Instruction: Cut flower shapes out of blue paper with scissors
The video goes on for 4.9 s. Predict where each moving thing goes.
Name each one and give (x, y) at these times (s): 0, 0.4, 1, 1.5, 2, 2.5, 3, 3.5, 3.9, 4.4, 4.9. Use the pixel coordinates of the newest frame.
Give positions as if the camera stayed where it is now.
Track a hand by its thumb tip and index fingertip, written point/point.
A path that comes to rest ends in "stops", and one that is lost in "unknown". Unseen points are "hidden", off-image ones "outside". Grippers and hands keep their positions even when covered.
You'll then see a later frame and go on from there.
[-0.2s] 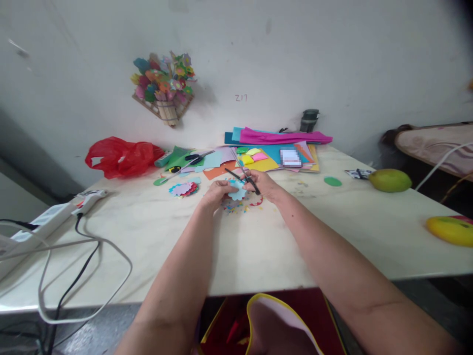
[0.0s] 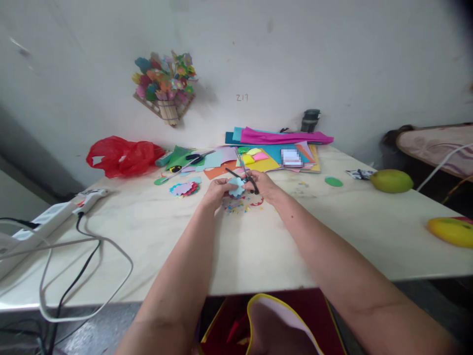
light blue paper flower: (236, 187) (235, 183) (224, 177) stops
left hand: (238, 187)/(234, 187) (236, 184)/(234, 183) (226, 177)/(223, 176) (225, 178)/(222, 176) stops
right hand: (242, 187)/(244, 178) (240, 185)/(242, 178) (234, 182)/(240, 188) (231, 189)/(242, 195) (232, 188)/(241, 194) (233, 188)/(241, 194) (233, 189)/(241, 194) (232, 188)/(240, 193) (233, 189)/(240, 193) (231, 191)/(240, 194) (232, 193)/(241, 195)

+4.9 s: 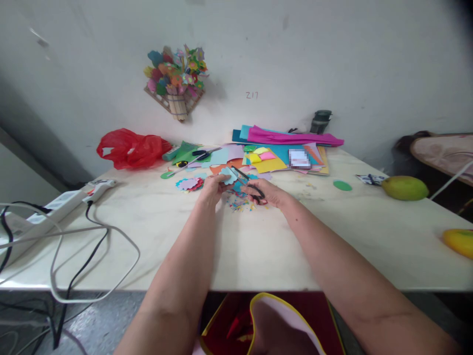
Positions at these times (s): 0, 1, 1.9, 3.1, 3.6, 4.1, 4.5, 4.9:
right hand: (238, 191)/(247, 193) (238, 192)/(246, 193) (238, 190)/(246, 193) (240, 190)/(248, 192) (240, 189)/(247, 191) (241, 187)/(248, 190) (242, 183)/(246, 187) (240, 179)/(244, 185)

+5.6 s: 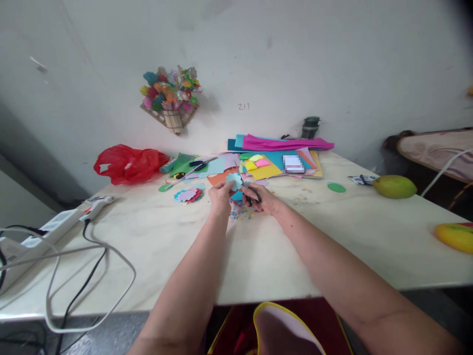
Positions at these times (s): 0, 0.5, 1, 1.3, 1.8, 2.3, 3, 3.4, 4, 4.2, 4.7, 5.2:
black-handled scissors: (250, 190) (251, 191) (251, 192) (249, 191) (248, 192) (246, 192) (247, 191) (249, 191) (255, 183) stops
light blue paper flower: (234, 182) (235, 183) (236, 183) (235, 182) (235, 181) (234, 181) (233, 182) (231, 184) (238, 190) (241, 193) (241, 191) (237, 188)
left hand: (235, 180)/(231, 184) (237, 181)/(232, 184) (237, 181)/(234, 184) (237, 182)/(235, 186) (235, 183)/(236, 187) (235, 182)/(234, 187) (235, 180)/(231, 184) (233, 182)/(228, 185) (241, 191)/(236, 193) (245, 195)/(238, 196) (244, 191)/(239, 193) (241, 187)/(236, 189)
right hand: (239, 188)/(244, 196) (241, 190)/(245, 196) (240, 190)/(245, 194) (238, 189)/(243, 193) (235, 188)/(240, 194) (232, 190)/(239, 192) (233, 193)/(241, 193) (236, 194)/(243, 194) (245, 188)/(249, 184) stops

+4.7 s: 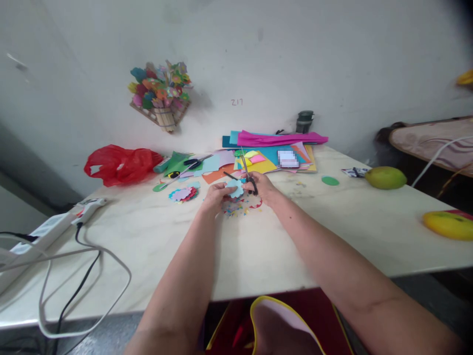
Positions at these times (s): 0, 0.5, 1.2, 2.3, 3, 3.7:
black-handled scissors: (249, 178) (249, 179) (243, 185) (240, 186) stops
light blue paper flower: (235, 188) (231, 185) (227, 182) stops
left hand: (239, 188)/(234, 190) (235, 184)/(230, 187) (230, 180)/(225, 184) (229, 175)/(223, 182) stops
right hand: (242, 187)/(243, 178) (242, 185)/(244, 177) (235, 188)/(239, 188) (231, 185)/(234, 191) (229, 185)/(235, 192) (226, 187)/(234, 191)

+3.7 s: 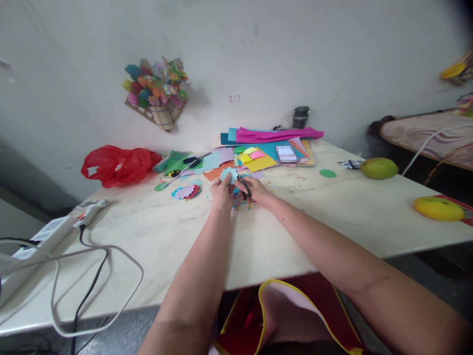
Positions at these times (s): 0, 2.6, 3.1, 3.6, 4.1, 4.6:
black-handled scissors: (243, 184) (252, 188) stops

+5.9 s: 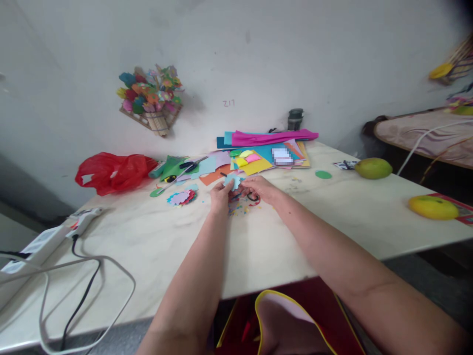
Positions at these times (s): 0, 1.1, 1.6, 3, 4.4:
light blue paper flower: (234, 182) (237, 185) (237, 184) (237, 185) (244, 175)
left hand: (237, 178)/(231, 184) (240, 180)/(235, 186) (237, 177)/(231, 186) (237, 177)/(233, 186) (243, 186)/(236, 189)
right hand: (239, 185)/(239, 187) (239, 184)/(244, 187) (242, 179)/(242, 182) (241, 182)/(242, 183) (252, 178)/(248, 174)

